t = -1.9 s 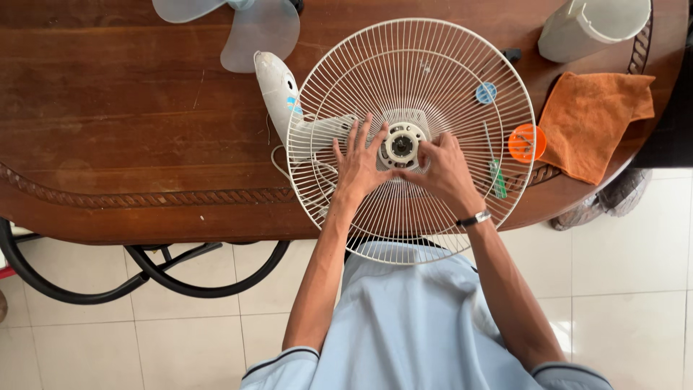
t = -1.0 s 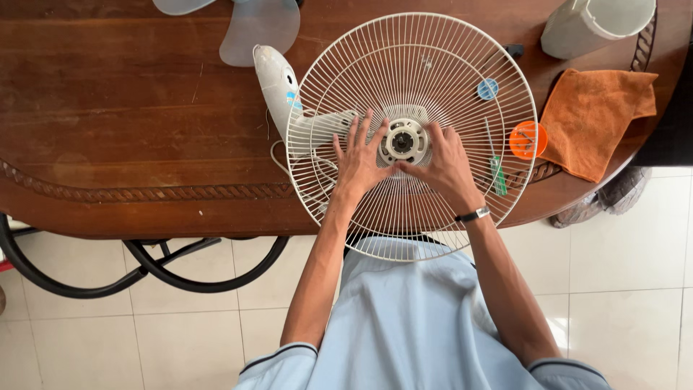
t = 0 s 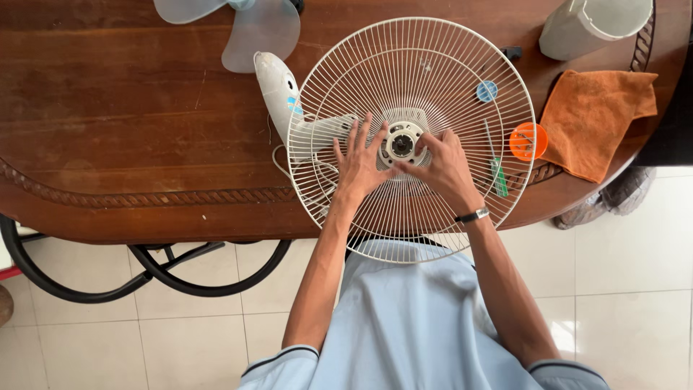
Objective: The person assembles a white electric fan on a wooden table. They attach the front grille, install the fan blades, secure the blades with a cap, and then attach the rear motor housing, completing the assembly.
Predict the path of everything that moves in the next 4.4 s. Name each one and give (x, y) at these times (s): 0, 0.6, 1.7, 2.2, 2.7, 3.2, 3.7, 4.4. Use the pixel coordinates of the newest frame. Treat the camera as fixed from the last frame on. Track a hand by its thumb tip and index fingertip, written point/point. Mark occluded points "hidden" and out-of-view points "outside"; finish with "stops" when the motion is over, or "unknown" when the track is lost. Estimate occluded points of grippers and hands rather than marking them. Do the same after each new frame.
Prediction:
left hand: (405, 175)/(384, 123) (404, 177)/(386, 122) (386, 190)/(392, 128) (384, 191)/(392, 129) (356, 133)/(351, 93) (305, 120)/(305, 115) (289, 125)/(266, 121) (292, 126)/(288, 114)
right hand: (397, 169)/(416, 141) (399, 170)/(398, 130) (392, 173)/(403, 137) (383, 154)/(414, 150) (443, 182)/(485, 171) (503, 191)/(492, 192) (502, 184)/(489, 184) (504, 191)/(495, 191)

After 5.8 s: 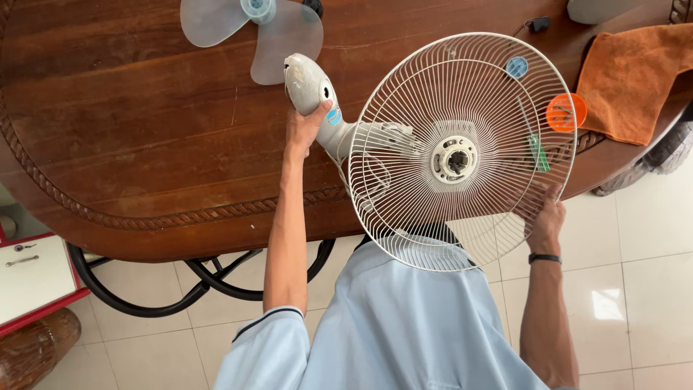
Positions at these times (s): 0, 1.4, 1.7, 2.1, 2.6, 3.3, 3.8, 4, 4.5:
white fan body with wire grille: (446, 154) (441, 154) (441, 150) (444, 146) (434, 149) (432, 136) (424, 125) (417, 125) (418, 135)
white plastic grille lock nut: (457, 160) (451, 161) (449, 156) (453, 153) (444, 156) (441, 142) (435, 130) (430, 129) (433, 139)
left hand: (329, 104)/(317, 96) (316, 123)/(298, 105) (316, 117)/(298, 100) (323, 97)/(307, 81) (308, 129)/(292, 114) (304, 137)/(277, 126) (300, 146)/(272, 139) (297, 149)/(271, 142) (299, 145)/(259, 145)
right hand: (558, 185)/(530, 184) (539, 179)/(518, 179) (539, 181)/(516, 182) (543, 183)/(520, 182) (538, 176)/(517, 177) (555, 148)/(534, 153) (558, 113)/(534, 120) (583, 95)/(538, 110) (509, 78)/(519, 61)

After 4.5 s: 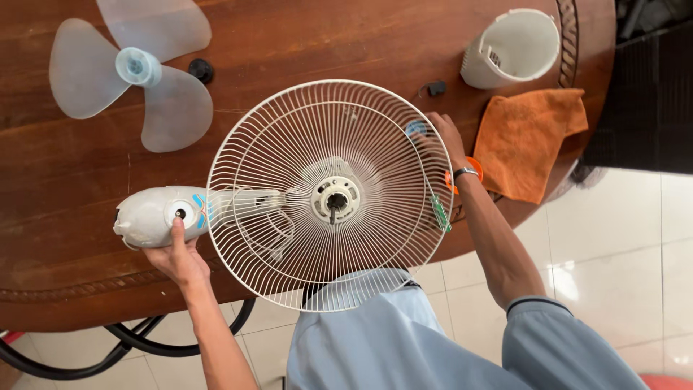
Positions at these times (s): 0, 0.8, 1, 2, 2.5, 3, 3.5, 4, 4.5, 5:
white fan body with wire grille: (323, 196) (325, 201) (300, 214) (315, 191) (322, 207) (320, 214) (312, 218) (314, 217) (311, 215) (326, 213)
white plastic grille lock nut: (337, 202) (328, 210) (303, 225) (313, 203) (323, 217) (322, 224) (313, 228) (315, 226) (313, 224) (326, 222)
small round blue cap: (416, 131) (154, 266) (115, 253) (167, 194) (166, 206) (168, 205) (166, 206) (161, 203) (160, 199) (175, 198)
left hand: (180, 224)/(139, 220) (188, 212)/(172, 199) (178, 217)/(162, 203) (175, 193)/(157, 182) (182, 193)/(162, 178) (179, 200)/(164, 182) (173, 204)/(161, 182) (206, 196)/(155, 188) (210, 194)/(163, 184) (213, 194)/(168, 185)
right hand: (414, 136)/(423, 120) (230, 240)/(234, 207) (185, 226)/(182, 206) (212, 198)/(220, 175) (206, 185)/(203, 183) (211, 177)/(204, 177) (214, 174)/(202, 171) (208, 182)/(199, 167) (215, 197)/(170, 160) (194, 176)/(166, 134)

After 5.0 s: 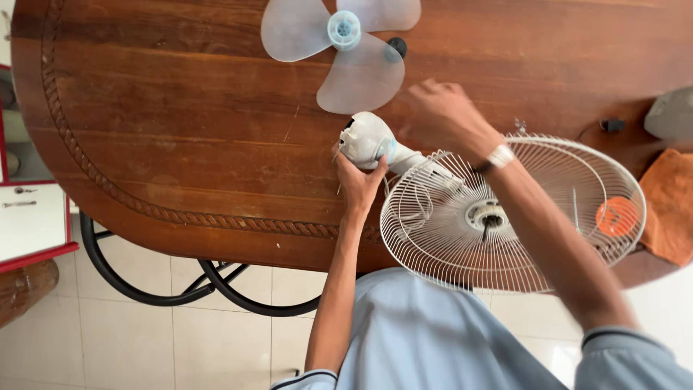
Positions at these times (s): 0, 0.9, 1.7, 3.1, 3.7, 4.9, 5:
white fan body with wire grille: (494, 209) (483, 188) (477, 167) (514, 192) stops
white plastic grille lock nut: (491, 218) (485, 200) (484, 179) (514, 200) stops
small round blue cap: (383, 149) (360, 127) (351, 146) hidden hidden (406, 211) (406, 211)
translucent blue three-blade propeller: (344, 30) (344, 30) (344, 30) (358, 27) outside (531, 261) (523, 265)
left hand: (388, 158)/(344, 136) (372, 193)/(371, 179) (382, 207)/(381, 193) (337, 104)/(325, 99) (329, 78)/(326, 68) (523, 281)/(511, 246) (513, 283)/(500, 249)
right hand: (403, 135)/(398, 87) (568, 268)/(554, 260) (587, 222)/(566, 215) (400, 85)/(400, 88) (391, 46)/(389, 44) (578, 298)/(565, 276) (558, 288)/(543, 269)

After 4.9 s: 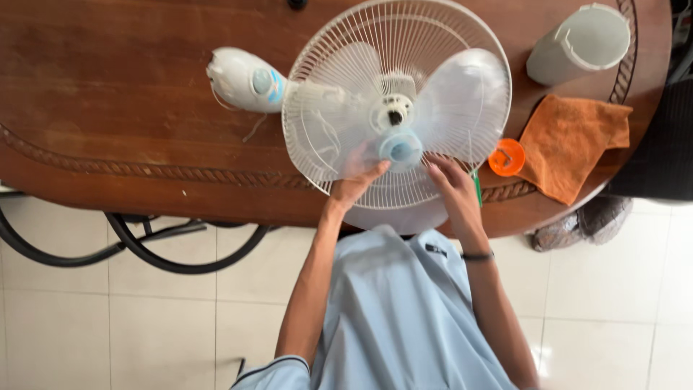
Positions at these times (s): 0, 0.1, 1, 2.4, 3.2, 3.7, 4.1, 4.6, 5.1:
white fan body with wire grille: (392, 105) (392, 105) (392, 105) (397, 108) (383, 76) (371, 65) (378, 66) (380, 71) (382, 71)
white plastic grille lock nut: (395, 115) (395, 115) (395, 115) (399, 118) (385, 72) (378, 63) (383, 68) stops
small round blue cap: (262, 81) (262, 81) (262, 81) (265, 79) (259, 52) (263, 35) stops
translucent blue three-blade propeller: (400, 147) (397, 157) (393, 147) (497, 128) (515, 101) (500, 91) (488, 96) (481, 104) (484, 88)
left hand: (391, 165)/(387, 141) (386, 172)/(381, 148) (386, 168)/(378, 143) (314, 157)/(304, 148) (306, 133)/(306, 129) (365, 92)/(356, 74) (379, 61)/(386, 59) (385, 67)/(382, 55) (382, 75)/(378, 63)
right hand: (433, 170)/(430, 160) (420, 166)/(415, 159) (400, 163)/(412, 154) (502, 138)/(492, 133) (518, 115)/(501, 104) (505, 105)/(498, 109) (492, 114)/(486, 117) (488, 123)/(482, 127) (495, 108)/(486, 112)

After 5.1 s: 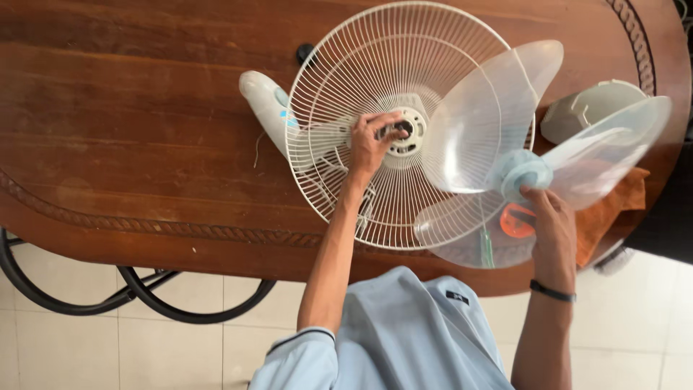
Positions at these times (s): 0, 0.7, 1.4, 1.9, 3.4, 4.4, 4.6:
white fan body with wire grille: (403, 127) (412, 129) (412, 131) (414, 129) (413, 118) (420, 111) (422, 113)
translucent blue three-blade propeller: (522, 175) (418, 133) (411, 132) (412, 130) (408, 117) (413, 113) (414, 114)
small black plastic piece: (522, 137) (522, 137) (522, 137) (522, 137) (526, 121) (501, 185) (501, 186)
left hand: (405, 139)/(400, 122) (400, 138)/(401, 119) (398, 151)/(404, 135) (388, 160)/(382, 133) (421, 135)/(394, 93) (423, 129)/(397, 88) (424, 129)/(401, 89)
right hand: (530, 187)/(518, 186) (426, 145)/(439, 148) (414, 143)/(439, 139) (415, 138)/(439, 141) (506, 148)/(521, 119) (496, 186)/(499, 179) (518, 187)/(525, 181)

